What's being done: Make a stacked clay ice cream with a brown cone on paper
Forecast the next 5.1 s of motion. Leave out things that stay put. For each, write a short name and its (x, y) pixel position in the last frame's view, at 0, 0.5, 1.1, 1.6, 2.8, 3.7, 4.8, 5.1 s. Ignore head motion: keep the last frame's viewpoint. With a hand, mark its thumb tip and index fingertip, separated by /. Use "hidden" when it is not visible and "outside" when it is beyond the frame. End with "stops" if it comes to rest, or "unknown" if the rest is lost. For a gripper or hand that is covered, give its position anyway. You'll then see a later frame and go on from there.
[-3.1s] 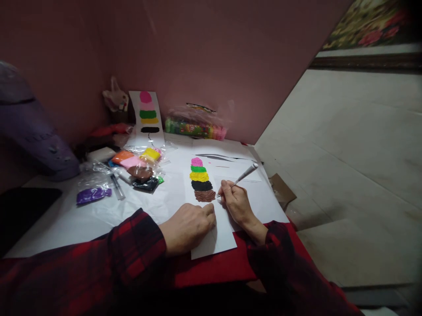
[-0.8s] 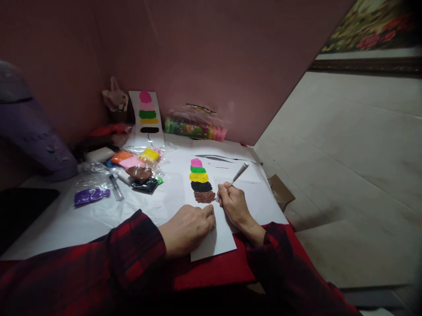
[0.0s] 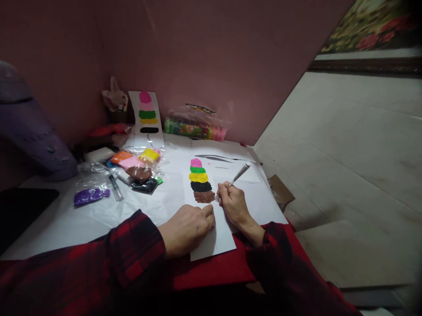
white marker pen: (235, 180) (235, 180) (236, 179) (235, 180) (234, 181) (231, 182) (229, 188) (230, 187)
right hand: (219, 183)/(218, 196) (220, 182)/(219, 195) (220, 182)/(219, 195) (219, 183)/(218, 196) (218, 184)/(218, 198) (217, 186)/(218, 200) (214, 190)/(217, 202) (214, 190)/(218, 203)

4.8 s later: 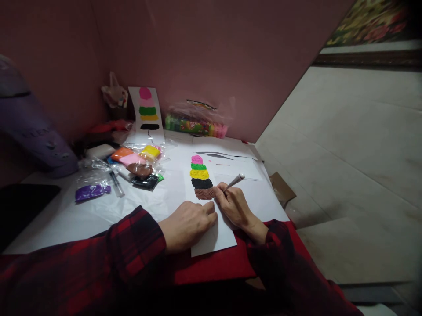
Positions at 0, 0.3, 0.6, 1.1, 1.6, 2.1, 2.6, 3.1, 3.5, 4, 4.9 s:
white marker pen: (230, 185) (231, 184) (230, 185) (230, 186) (230, 187) (230, 193) (234, 200) (239, 205) (247, 191) (250, 197) (242, 181)
left hand: (208, 220)/(209, 222) (208, 220)/(210, 222) (207, 221)/(210, 222) (208, 221)/(210, 222) (208, 221)/(210, 222) (207, 221)/(210, 221) (208, 220)/(210, 221) (207, 220)/(209, 221) (208, 220)/(208, 222) (217, 213)/(214, 205) (207, 190)/(203, 199)
right hand: (215, 187)/(218, 199) (215, 187)/(219, 199) (215, 187)/(219, 199) (214, 187)/(217, 199) (214, 188)/(217, 198) (214, 189)/(216, 197) (214, 190)/(216, 200) (216, 186)/(220, 199) (214, 183)/(221, 193) (214, 190)/(220, 199) (229, 178)/(226, 185)

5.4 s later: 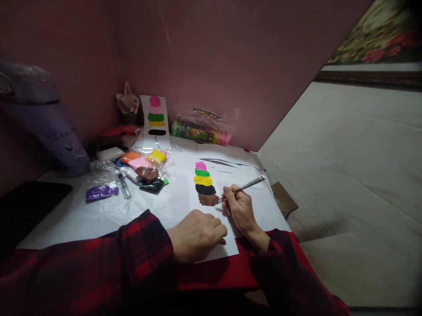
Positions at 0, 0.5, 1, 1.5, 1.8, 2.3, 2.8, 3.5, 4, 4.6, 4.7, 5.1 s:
white marker pen: (242, 188) (239, 189) (238, 193) (212, 173) (194, 181) (198, 187) (198, 187) (196, 186) (194, 184) (192, 180) stops
left hand: (226, 239)/(216, 238) (206, 198)/(212, 201) (216, 206)/(216, 207) (206, 192)/(209, 194) (201, 192)/(201, 194) (202, 198)/(205, 201) (204, 198)/(206, 201) (201, 198)/(204, 200) (197, 198)/(201, 199) (193, 195)/(197, 195) (193, 194)/(196, 194) (197, 197)/(201, 198)
right hand: (225, 188)/(226, 199) (221, 190)/(223, 202) (218, 201)/(217, 205) (234, 188)/(228, 197) (224, 188)/(221, 200) (221, 188)/(220, 202) (220, 189)/(220, 203) (219, 190)/(220, 204) stops

